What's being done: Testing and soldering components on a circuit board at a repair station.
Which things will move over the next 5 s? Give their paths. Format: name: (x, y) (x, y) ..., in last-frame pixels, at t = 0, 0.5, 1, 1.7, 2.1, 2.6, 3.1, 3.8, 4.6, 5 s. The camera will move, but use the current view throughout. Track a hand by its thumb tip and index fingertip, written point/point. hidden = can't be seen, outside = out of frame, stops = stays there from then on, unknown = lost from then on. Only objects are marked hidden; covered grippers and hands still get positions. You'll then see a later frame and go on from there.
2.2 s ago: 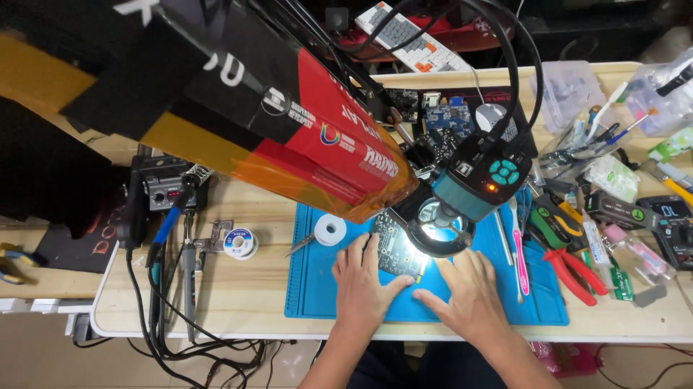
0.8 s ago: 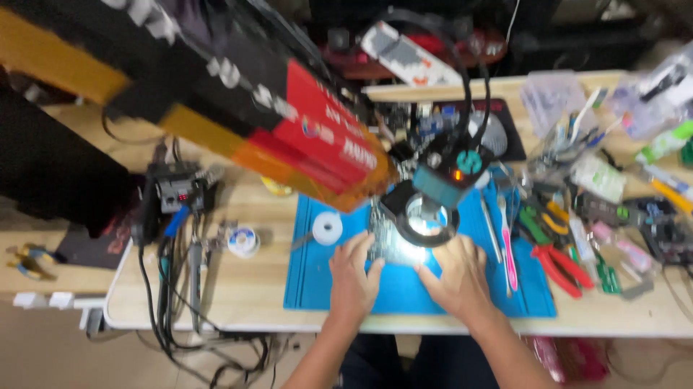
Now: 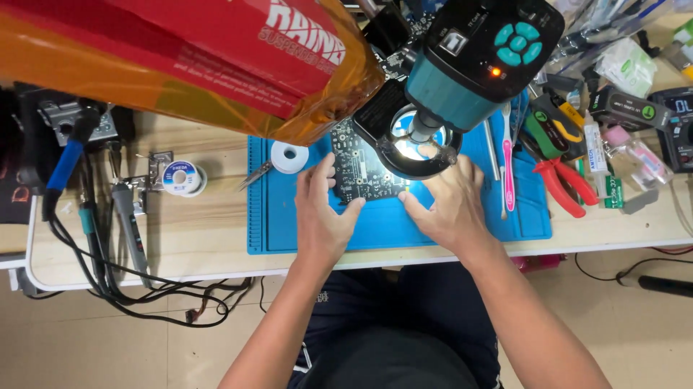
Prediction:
left hand: (360, 201)/(334, 158) (363, 205)/(333, 161) (364, 199)/(334, 157) (364, 201)/(333, 165) (364, 202)/(334, 166) (363, 203)/(333, 167) (364, 205)/(335, 170) (366, 207)/(342, 176) (367, 212)/(344, 180) (366, 213)/(345, 181)
right hand: (405, 194)/(414, 180) (405, 191)/(418, 186) (403, 184)/(412, 166) (411, 194)/(413, 179) (412, 194)/(416, 183) (411, 193)/(417, 184) (414, 194)/(420, 187) (416, 194)/(419, 182) (419, 195)/(421, 188) (420, 194)/(423, 188)

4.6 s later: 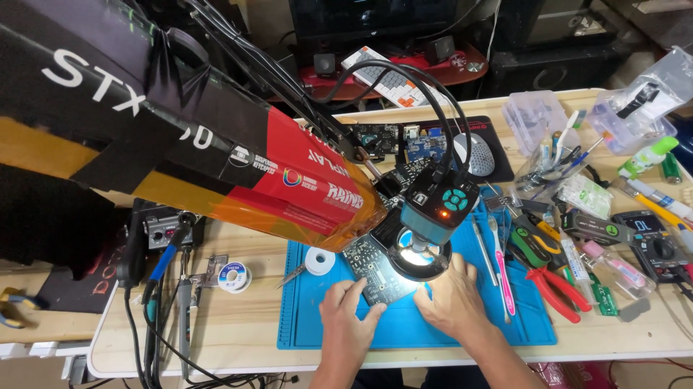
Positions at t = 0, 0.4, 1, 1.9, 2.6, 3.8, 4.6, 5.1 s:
blue-handled soldering iron: (170, 253) (170, 253) (170, 253) (170, 253) (167, 255) outside (448, 372) (423, 382)
white spool of desoldering wick: (319, 260) (319, 260) (319, 260) (319, 260) (319, 260) (319, 260) (316, 291) hidden
left hand: (384, 307)/(364, 279) (383, 308)/(365, 279) (375, 312)/(358, 286) (317, 341)/(313, 324) (163, 284)/(132, 270) outside (313, 295)/(320, 284) (416, 384)/outside
right hand: (427, 292)/(428, 286) (428, 291)/(430, 287) (426, 291)/(433, 289) (428, 294)/(434, 283) (463, 288)/(447, 279) outside outside/(443, 370) outside

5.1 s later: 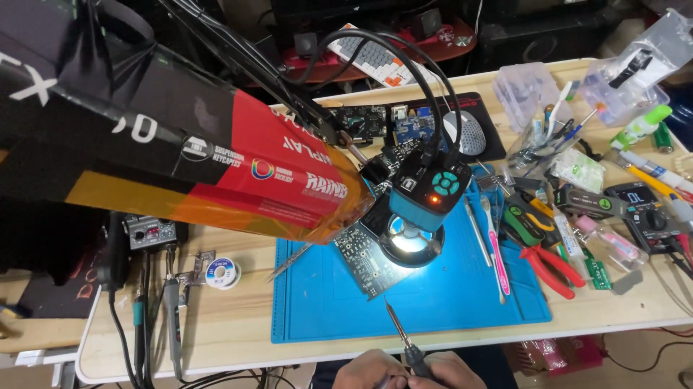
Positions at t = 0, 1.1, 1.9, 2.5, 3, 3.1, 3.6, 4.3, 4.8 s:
blue-handled soldering iron: (419, 364) (465, 290) (462, 292) stops
left hand: (413, 366)/(404, 380) (377, 259)/(375, 262) (389, 256)/(381, 263) (390, 258)/(384, 267) (390, 259)/(383, 266) (390, 258)/(383, 267) (393, 258)/(383, 263) stops
right hand: (413, 382)/(412, 374) (451, 283)/(449, 273) (447, 283)/(446, 274) (447, 289)/(444, 278) stops

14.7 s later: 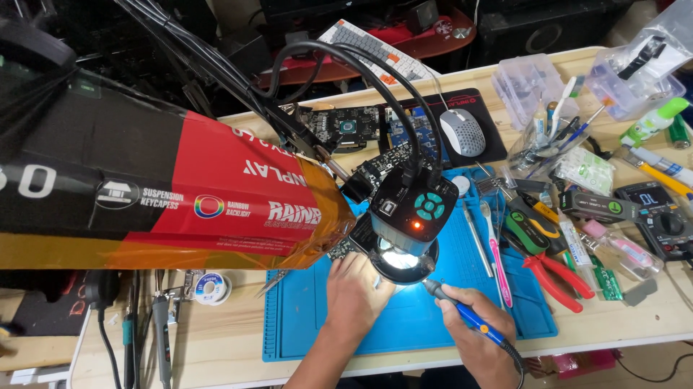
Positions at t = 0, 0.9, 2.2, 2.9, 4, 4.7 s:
left hand: (384, 272)/(372, 283) (390, 270)/(375, 283) (394, 267)/(381, 280) (393, 268)/(383, 281) (392, 269)/(383, 282) (395, 267)/(385, 276)

